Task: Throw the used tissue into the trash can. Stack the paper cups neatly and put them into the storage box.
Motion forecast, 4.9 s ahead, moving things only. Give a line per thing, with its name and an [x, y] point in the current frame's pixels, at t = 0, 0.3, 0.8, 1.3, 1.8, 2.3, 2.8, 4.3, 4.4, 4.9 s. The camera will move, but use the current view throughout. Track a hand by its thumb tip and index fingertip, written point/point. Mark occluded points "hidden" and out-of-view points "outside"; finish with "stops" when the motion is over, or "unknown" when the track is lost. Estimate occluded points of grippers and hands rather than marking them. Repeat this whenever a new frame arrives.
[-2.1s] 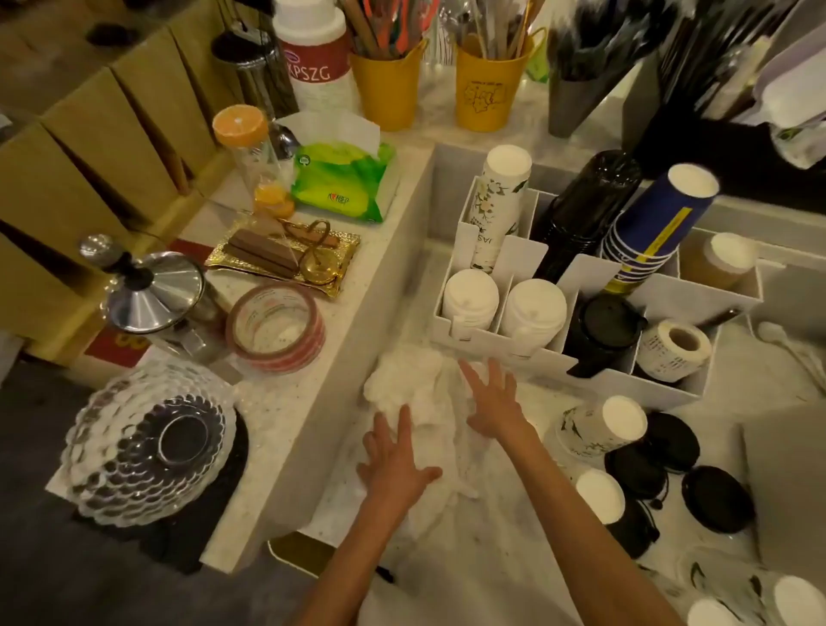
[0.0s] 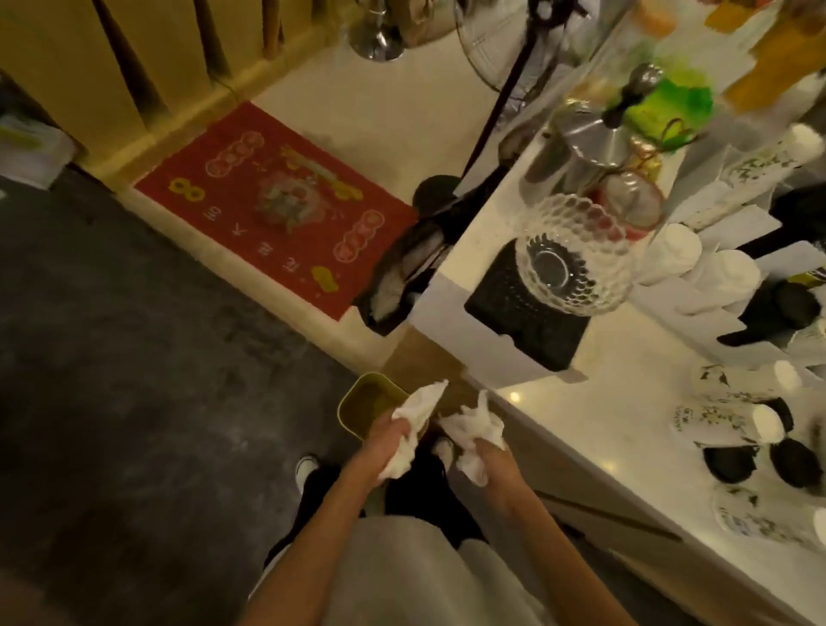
crumpled white tissue: [412, 426] [299, 463] [344, 436] [378, 410] [369, 404] [369, 404] [369, 404] hidden hidden hidden
crumpled white tissue: [474, 434] [391, 441] [385, 429] [399, 420] [386, 417] [386, 417] hidden hidden hidden hidden
white floral paper cup: [728, 423] [728, 423] [728, 423] [728, 423] [728, 423] [728, 423] [728, 423] [664, 394] [650, 386] [613, 381]
left hand: [412, 433]/[418, 425] [298, 471]/[302, 456] [331, 438]/[331, 433] [382, 427]/[379, 408] [354, 426]/[356, 406] [348, 443]/[356, 421] [573, 540]/[580, 523] [663, 429]/[656, 381] [662, 423]/[649, 373] [644, 410]/[628, 363]
right hand: [471, 441]/[470, 435] [380, 452]/[376, 442] [365, 419]/[372, 422] [392, 429]/[385, 410] [380, 425]/[375, 402] [393, 450]/[391, 447] [648, 612]/[639, 591] [713, 395]/[727, 367] [694, 389]/[706, 357] [719, 361]/[719, 342]

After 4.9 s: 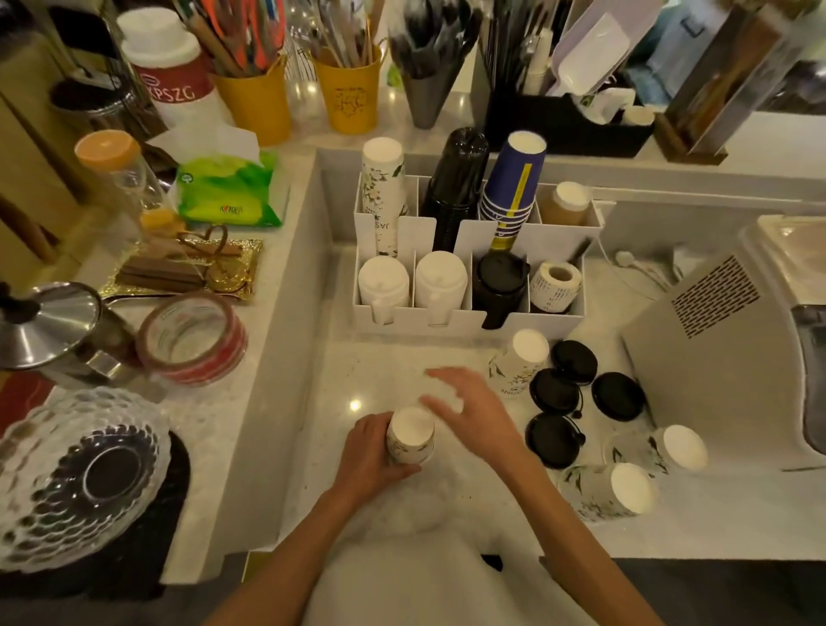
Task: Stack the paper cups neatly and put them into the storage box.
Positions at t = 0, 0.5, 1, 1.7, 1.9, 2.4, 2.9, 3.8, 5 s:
white floral paper cup: [519, 360] [519, 360] [520, 391] [404, 423] [404, 424] [443, 419] [471, 429] hidden hidden
white floral paper cup: [610, 492] [610, 492] [610, 492] [610, 492] [610, 492] [610, 492] [603, 490] [468, 424] [467, 421]
left hand: [424, 468]/[399, 420] [420, 456]/[397, 410] [423, 453]/[399, 408] [424, 449]/[393, 404] [424, 449]/[394, 405] [452, 453]/[424, 405] [477, 466]/[451, 406] [475, 462]/[444, 410] [472, 456]/[448, 404]
right hand: [423, 398]/[427, 370] [511, 357]/[531, 322] [507, 387]/[529, 343] [423, 434]/[384, 396] [426, 437]/[385, 395] [432, 433]/[441, 376] [591, 481]/[627, 457] [491, 432]/[457, 395] [633, 425]/[682, 404]

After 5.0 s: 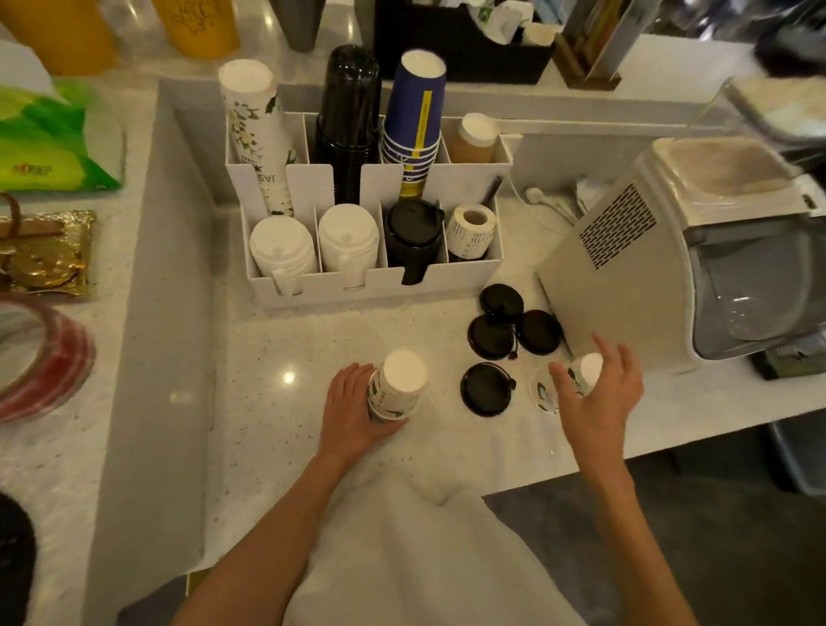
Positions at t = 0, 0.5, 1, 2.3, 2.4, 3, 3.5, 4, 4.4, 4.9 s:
white floral paper cup: [398, 383] [400, 384] [379, 403] hidden hidden hidden hidden hidden hidden hidden
white floral paper cup: [572, 381] [568, 375] [404, 360] [397, 382] [397, 383] [399, 377] [399, 374] [373, 91] outside [251, 75]
left hand: [407, 419]/[375, 370] [408, 418]/[377, 370] [405, 418]/[373, 374] [405, 419]/[372, 373] [405, 419]/[372, 373] [405, 419]/[374, 371] [397, 419]/[373, 365] [229, 258]/[231, 250] [248, 262]/[258, 255] [248, 259]/[258, 254]
right hand: [555, 362]/[595, 334] [561, 368]/[607, 344] [404, 377]/[386, 304] [399, 390]/[376, 342] [398, 389]/[378, 342] [392, 397]/[416, 323] [372, 419]/[401, 360] [325, 164]/[358, 98] outside [226, 131]/[265, 62]

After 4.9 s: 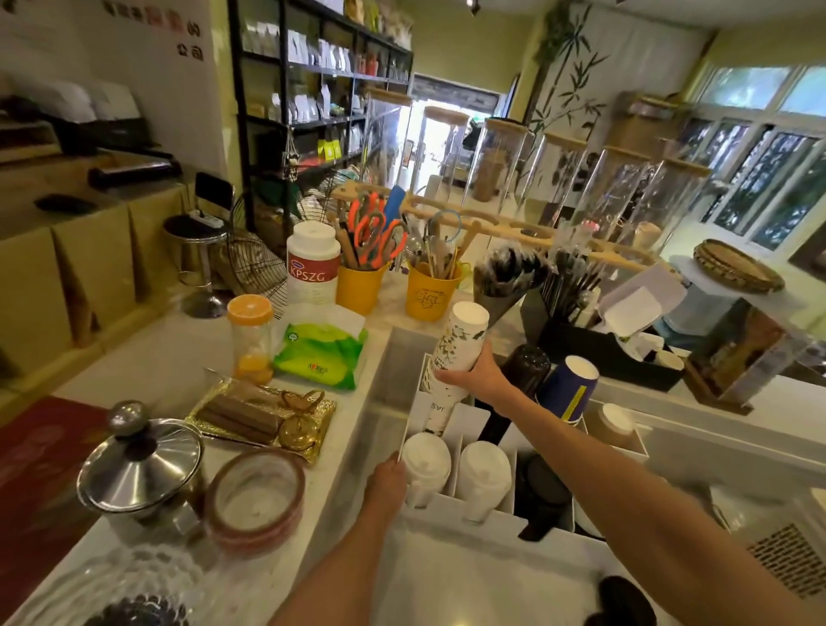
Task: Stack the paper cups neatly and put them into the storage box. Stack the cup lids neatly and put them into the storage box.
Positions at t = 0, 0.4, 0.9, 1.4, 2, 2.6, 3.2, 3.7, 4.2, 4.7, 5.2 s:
left hand: [400, 463]/[405, 459] [399, 466]/[408, 459] [398, 467]/[405, 457] [397, 466]/[404, 457] [397, 483]/[391, 462] outside outside outside outside [495, 595]/[511, 598] [478, 599]/[494, 602]
right hand: [437, 376]/[472, 340] [447, 337]/[473, 309] [452, 342]/[468, 312] [451, 343]/[465, 314] [505, 405]/[499, 394] outside outside outside outside outside/[617, 617] outside

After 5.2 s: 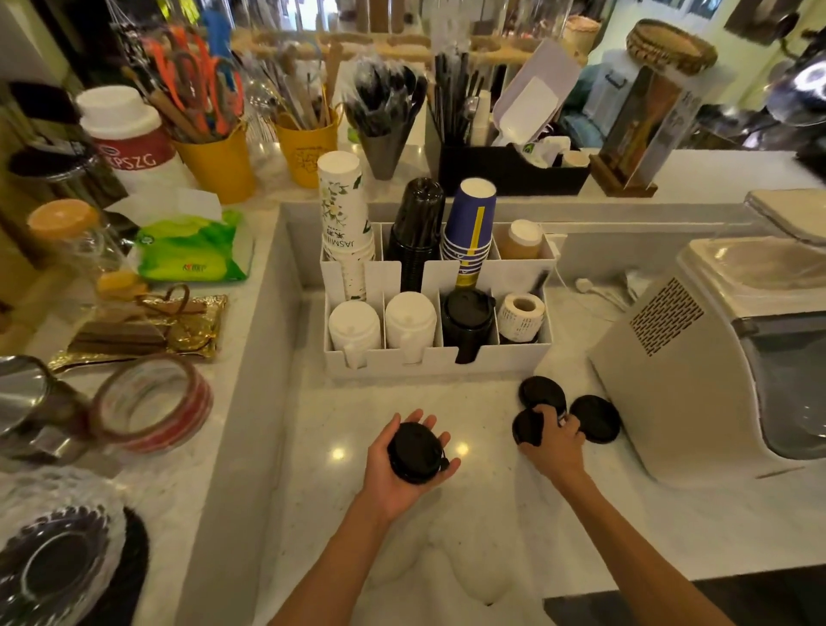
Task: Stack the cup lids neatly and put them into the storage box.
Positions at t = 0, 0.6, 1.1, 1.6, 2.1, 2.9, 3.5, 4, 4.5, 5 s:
black cup lid: [532, 427] [438, 451] [444, 449] [430, 438] [411, 430] hidden hidden hidden hidden hidden
black cup lid: [542, 395] [542, 395] [542, 395] [542, 395] [522, 412] [419, 427] [424, 442] [438, 440] [423, 440] [433, 451]
black cup lid: [595, 418] [595, 418] [595, 418] [595, 418] [595, 418] [595, 418] [595, 418] [595, 418] [578, 422] [484, 429]
left hand: [412, 418]/[431, 416] [408, 412]/[452, 418] [413, 417]/[458, 419] [406, 409]/[436, 401] [390, 404]/[418, 398] [397, 397]/[428, 395] [408, 410]/[431, 410] [425, 410]/[455, 414] [410, 412]/[440, 411] [417, 419]/[450, 424]
right hand: [520, 446]/[538, 411] [435, 482]/[441, 419] [445, 473]/[437, 414] [421, 462]/[433, 403] [500, 407]/[530, 384] [442, 442]/[387, 400] [441, 461]/[393, 416] [484, 394]/[482, 368] [585, 439]/[587, 400] [475, 438]/[477, 399]

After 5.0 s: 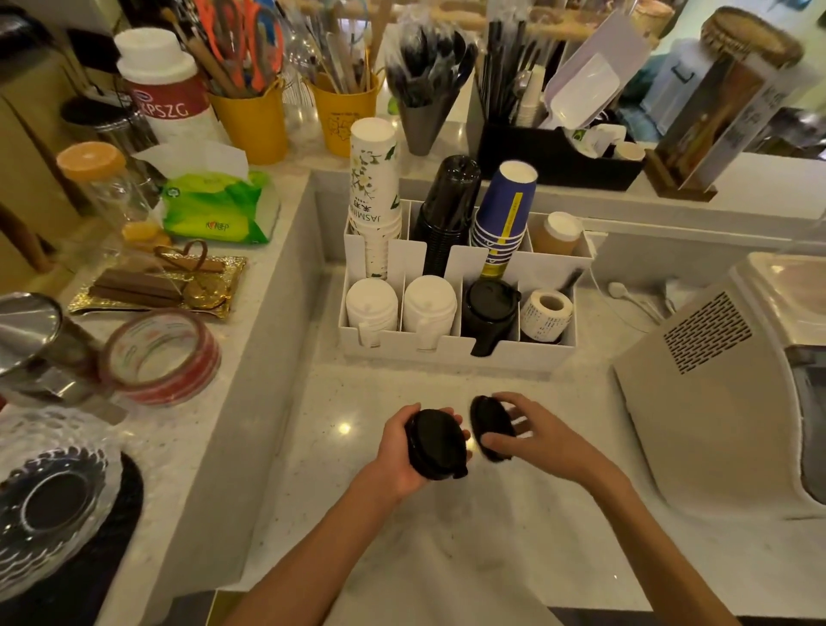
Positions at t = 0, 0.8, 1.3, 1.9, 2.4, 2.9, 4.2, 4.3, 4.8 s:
black cup lid: [492, 427] [436, 445] [434, 441] [436, 442] [427, 420] [429, 420] [479, 286] stops
left hand: [424, 407]/[457, 417] [428, 406]/[452, 415] [425, 403]/[451, 418] [427, 402]/[456, 421] [419, 385]/[445, 387] [430, 386]/[448, 394] [338, 291]/[347, 295] stops
right hand: [481, 435]/[489, 395] [436, 465]/[420, 405] [419, 447]/[437, 401] [419, 446]/[440, 403] [447, 419]/[453, 388] [415, 448]/[436, 377] [490, 317]/[478, 265] [489, 322]/[473, 270] [486, 321]/[474, 273]

